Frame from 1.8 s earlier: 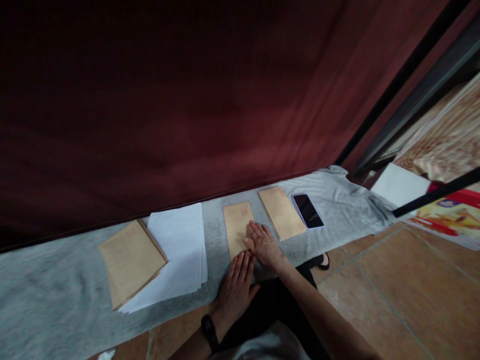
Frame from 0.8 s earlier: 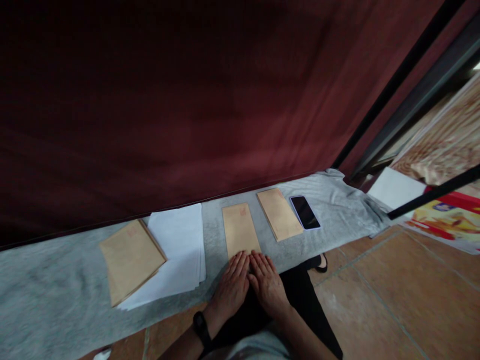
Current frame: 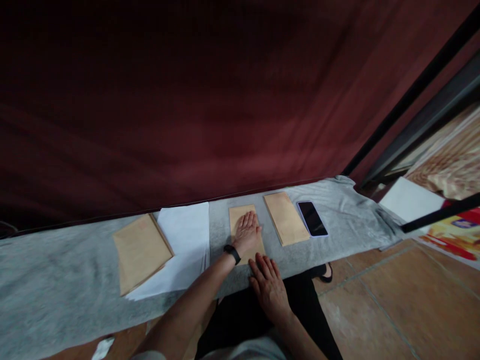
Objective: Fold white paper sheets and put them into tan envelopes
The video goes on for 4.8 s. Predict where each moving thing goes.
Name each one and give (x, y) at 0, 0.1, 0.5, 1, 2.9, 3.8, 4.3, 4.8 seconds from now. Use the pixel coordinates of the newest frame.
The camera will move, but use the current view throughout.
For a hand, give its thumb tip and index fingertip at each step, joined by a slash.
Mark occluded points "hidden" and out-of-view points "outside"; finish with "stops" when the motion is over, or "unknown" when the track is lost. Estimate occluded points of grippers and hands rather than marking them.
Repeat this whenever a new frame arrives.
left hand: (259, 228)/(257, 215) (261, 225)/(257, 212) (261, 226)/(257, 213) (254, 283)/(252, 258) (241, 259)/(236, 248) (252, 257)/(245, 246) (240, 254)/(239, 244) (263, 228)/(260, 215)
right hand: (253, 279)/(250, 261) (252, 278)/(250, 261) (253, 278)/(250, 260) (255, 280)/(250, 262) (257, 270)/(254, 259) (258, 256)/(252, 266) (259, 274)/(256, 257) (259, 273)/(255, 256)

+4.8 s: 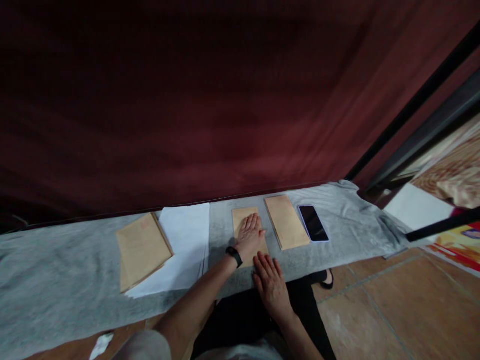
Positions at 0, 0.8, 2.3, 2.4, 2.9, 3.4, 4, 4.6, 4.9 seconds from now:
tan envelope: (250, 235) (250, 234) (248, 237) (246, 234) (250, 233) (246, 236) (247, 237) (258, 232) (286, 223)
left hand: (263, 231)/(260, 218) (263, 267)/(263, 248) (256, 298)/(253, 266) (255, 297)/(253, 266) (250, 282)/(252, 259) (246, 265)/(247, 259) (241, 259)/(240, 255) (243, 257)/(245, 255) (246, 263)/(247, 257)
right hand: (258, 276)/(254, 259) (258, 276)/(255, 261) (266, 264)/(268, 256) (266, 261)/(268, 256) (260, 258)/(262, 261) (261, 260)/(262, 265) (258, 262)/(257, 266) (265, 256)/(268, 264) (293, 241)/(296, 250)

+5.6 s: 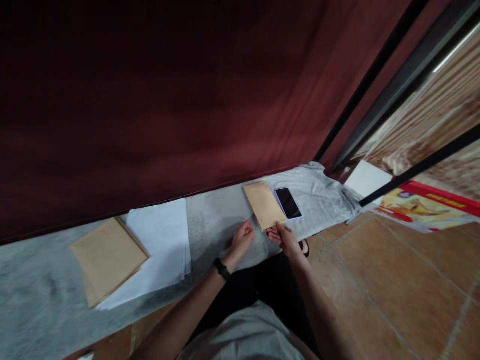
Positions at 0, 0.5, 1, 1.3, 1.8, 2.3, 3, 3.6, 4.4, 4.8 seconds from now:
tan envelope: (109, 259) (109, 259) (109, 259) (109, 259) (109, 259) (109, 259) (109, 259) (109, 257) (147, 239) (216, 233)
left hand: (256, 231)/(252, 222) (264, 224)/(261, 217) (268, 223)/(263, 213) unknown
right hand: (275, 223)/(273, 229) (273, 211)/(274, 209) (269, 212)/(271, 213) (269, 213)/(270, 214) (269, 212)/(270, 212) (272, 224)/(279, 216) (250, 254)/(242, 241) (242, 260)/(238, 245) (241, 255)/(237, 243) (231, 245)/(234, 237)

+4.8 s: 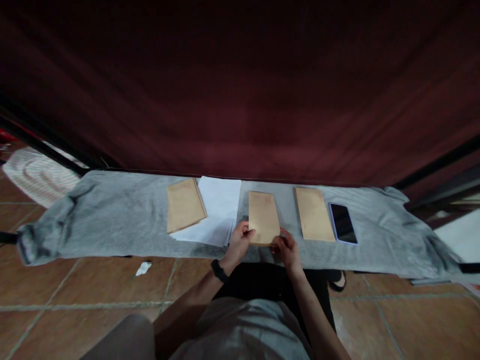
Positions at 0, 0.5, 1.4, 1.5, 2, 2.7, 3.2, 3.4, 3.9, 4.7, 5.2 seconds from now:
left hand: (256, 231)/(254, 227) (262, 231)/(265, 218) (269, 213)/(271, 201) (269, 210)/(270, 198) (269, 215)/(270, 202) (265, 233)/(271, 222) (261, 246)/(265, 230) (259, 247)/(264, 231) (257, 245)/(263, 233) (248, 242)/(258, 235) (249, 243)/(261, 232)
right hand: (276, 235)/(277, 229) (267, 236)/(269, 226) (267, 251)/(263, 236) (267, 250)/(263, 235) (267, 250)/(264, 235) (267, 251)/(263, 237) (266, 251)/(264, 238) (266, 251)/(263, 237) (266, 251)/(263, 238) (267, 256)/(260, 245) (261, 256)/(257, 243)

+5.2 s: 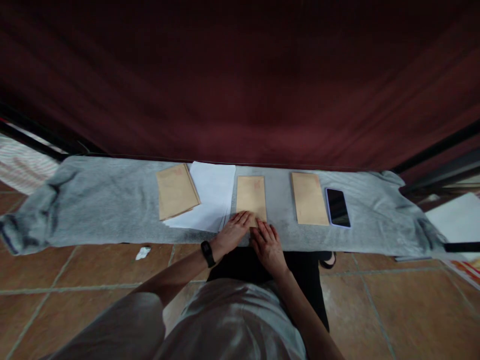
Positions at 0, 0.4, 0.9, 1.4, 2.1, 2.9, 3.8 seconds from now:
left hand: (243, 229)/(255, 218) (242, 228)/(253, 216) (240, 226)/(251, 214) (238, 226)/(250, 216) (260, 207)/(265, 196) (265, 197)/(268, 186) (244, 207)/(240, 193)
right hand: (254, 241)/(251, 229) (256, 238)/(253, 225) (256, 232)/(253, 225) (263, 231)/(256, 224) (258, 229)/(256, 218) (258, 228)/(256, 215) (262, 225)/(264, 212)

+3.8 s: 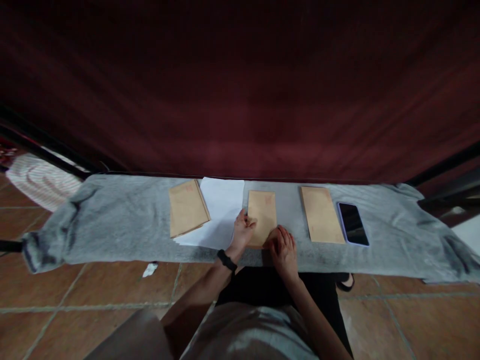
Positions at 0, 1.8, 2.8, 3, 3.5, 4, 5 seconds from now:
tan envelope: (262, 219) (191, 204) stops
white paper sheet: hidden (253, 215) (277, 218) (278, 218) (281, 218) (280, 208) (276, 221)
left hand: (255, 223)/(251, 208) (185, 213)/(177, 210) (278, 224)/(280, 212) (269, 229)/(273, 219) (252, 227)/(259, 226) (254, 216)/(252, 221) (272, 223)/(275, 211)
right hand: (274, 243)/(276, 229) (278, 235)/(276, 235) (300, 241)/(302, 233) (307, 243)/(302, 240) (311, 241)/(309, 236) (302, 219)/(299, 219) (276, 229)/(276, 215)

